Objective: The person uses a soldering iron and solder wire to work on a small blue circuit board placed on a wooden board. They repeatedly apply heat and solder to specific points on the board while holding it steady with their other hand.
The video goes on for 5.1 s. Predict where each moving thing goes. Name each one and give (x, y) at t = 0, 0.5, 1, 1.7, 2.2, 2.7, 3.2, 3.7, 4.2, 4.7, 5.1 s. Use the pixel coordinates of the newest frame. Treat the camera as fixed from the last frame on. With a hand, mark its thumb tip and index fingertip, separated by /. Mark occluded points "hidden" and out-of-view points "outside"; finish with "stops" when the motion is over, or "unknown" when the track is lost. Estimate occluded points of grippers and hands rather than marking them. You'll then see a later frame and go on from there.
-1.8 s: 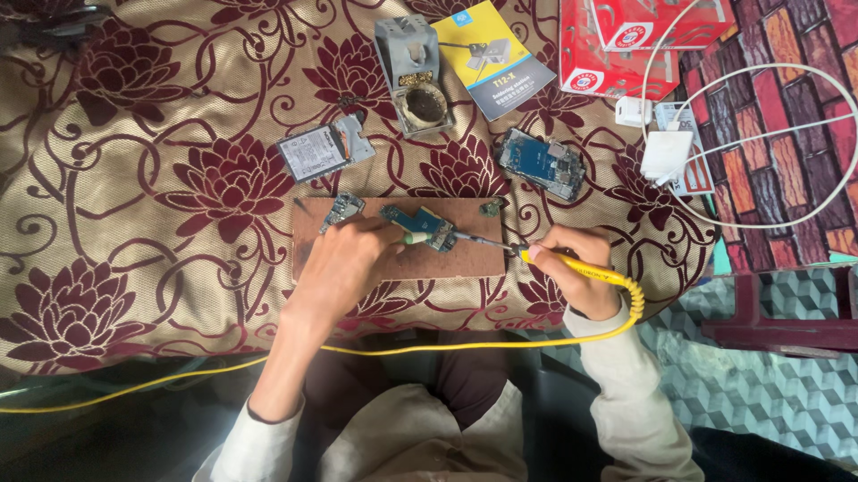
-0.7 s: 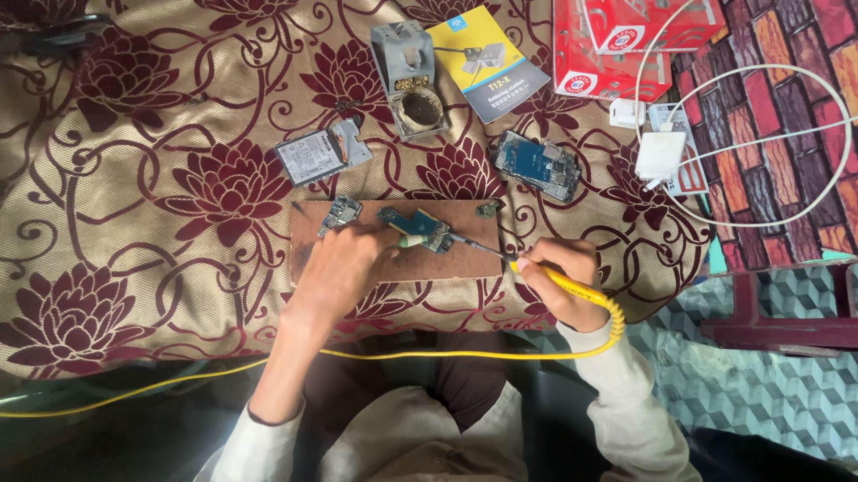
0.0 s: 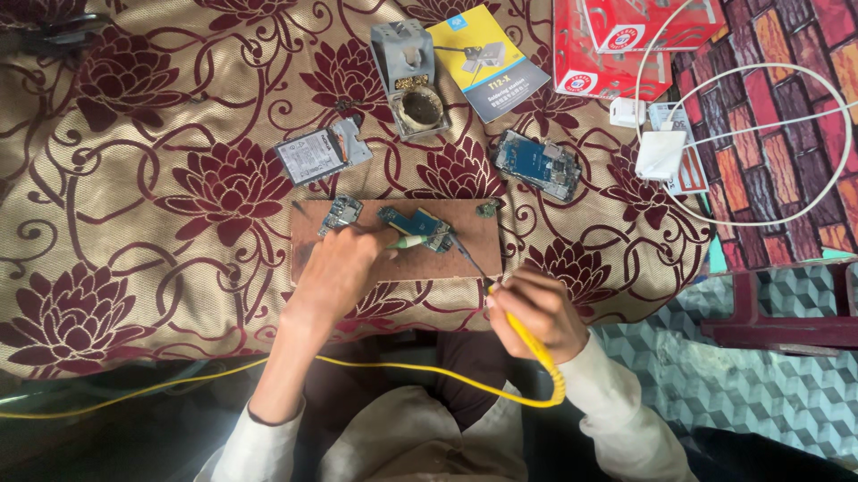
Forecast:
yellow soldering iron: (504, 303) (543, 278) (544, 179) (490, 99) (508, 102) (557, 225) (550, 237) (532, 255) (529, 271) stops
right hand: (494, 301)/(500, 303) (553, 274)/(550, 277) (553, 165)/(563, 186) (491, 83)/(493, 103) (512, 92)/(515, 105) (566, 214)/(582, 229) (553, 228)/(563, 244) (520, 253)/(533, 260) (511, 275)/(521, 275) (510, 273)/(523, 273) (518, 271)/(530, 273)

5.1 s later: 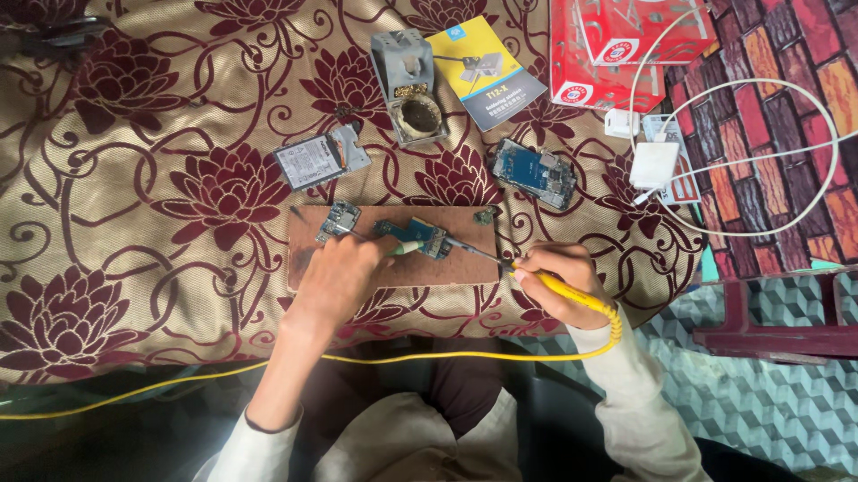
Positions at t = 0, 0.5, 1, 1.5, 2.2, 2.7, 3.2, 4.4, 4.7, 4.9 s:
right hand: (519, 276)/(530, 278) (526, 271)/(539, 276) (527, 262)/(539, 269) (541, 259)/(540, 259) (535, 259)/(542, 264) (522, 268)/(532, 275) (525, 265)/(535, 272) (526, 263)/(534, 267) stops

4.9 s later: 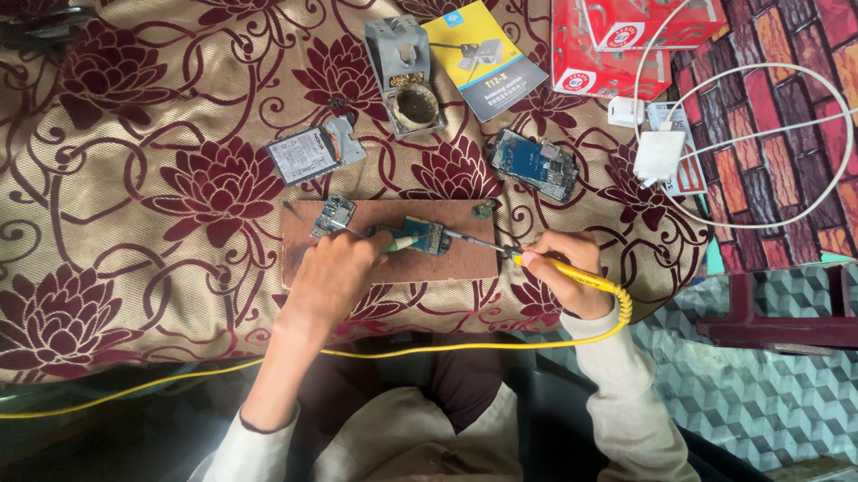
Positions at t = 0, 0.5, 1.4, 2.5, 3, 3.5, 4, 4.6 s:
left hand: (379, 260)/(383, 244) (377, 261)/(377, 250) (378, 260)/(376, 253) (377, 260)/(379, 247) (373, 258)/(375, 246) (376, 257)/(366, 251) (396, 258)/(381, 247) (396, 257)/(383, 247)
right hand: (527, 258)/(534, 261) (526, 260)/(532, 263) (526, 259)/(533, 262) (527, 256)/(535, 261) (522, 267)/(526, 254) (524, 281)/(519, 256) (520, 270)/(519, 252) (536, 257)/(535, 252)

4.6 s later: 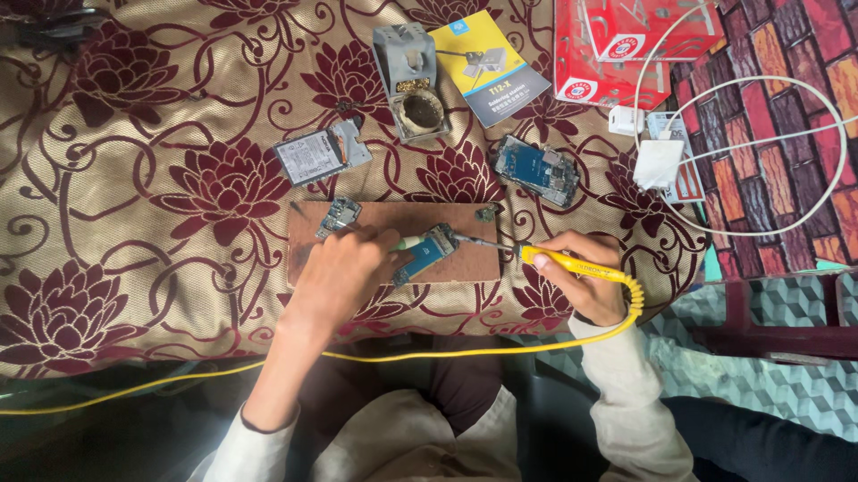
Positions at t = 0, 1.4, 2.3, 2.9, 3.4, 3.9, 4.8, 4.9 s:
left hand: (403, 258)/(390, 248) (400, 264)/(392, 251) (404, 267)/(405, 250) (409, 269)/(405, 252) (409, 269)/(406, 256) (412, 263)/(411, 245) (399, 269)/(405, 256) (396, 267)/(409, 247)

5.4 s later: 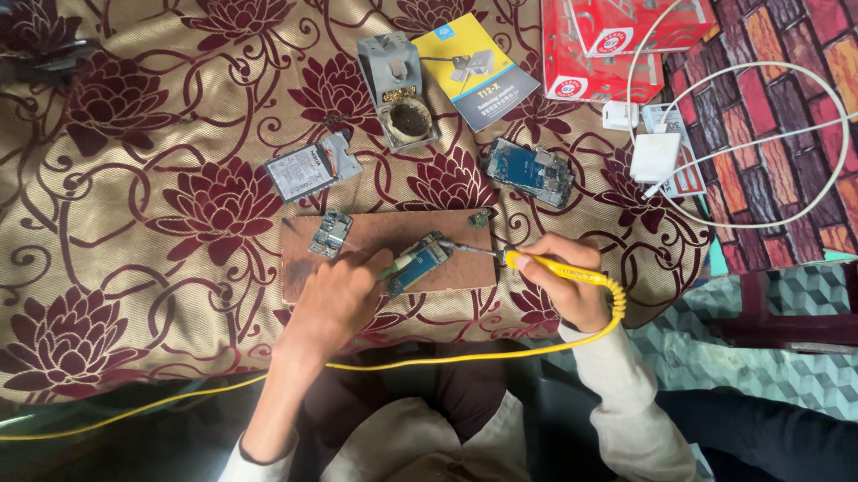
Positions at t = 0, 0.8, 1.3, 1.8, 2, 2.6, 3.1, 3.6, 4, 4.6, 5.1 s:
yellow soldering iron: (526, 262) (526, 265) (524, 265) (525, 265) (524, 265) (520, 270) (510, 291) (509, 291) (515, 287) (517, 280) (517, 280)
small blue L-shaped circuit board: (418, 262) (417, 258) (418, 257) (418, 257) (418, 257) (420, 256) (410, 246) (414, 240) stops
left hand: (378, 286)/(388, 253) (350, 296)/(382, 254) (349, 305)/(383, 266) (352, 299)/(385, 263) (354, 297)/(385, 262) (359, 298)/(382, 259) (356, 296)/(379, 258) (350, 300)/(382, 256) (348, 304)/(383, 265) (361, 307)/(384, 264) (365, 315)/(384, 270)
right hand: (523, 261)/(522, 259) (523, 262)/(523, 264) (522, 263)/(522, 264) (522, 262)/(526, 267) (522, 264)/(525, 268) (513, 280)/(515, 272) (504, 290)/(513, 290) (504, 291)/(510, 290) (508, 295)/(513, 290) (511, 288)/(516, 279) (515, 288)/(519, 278)

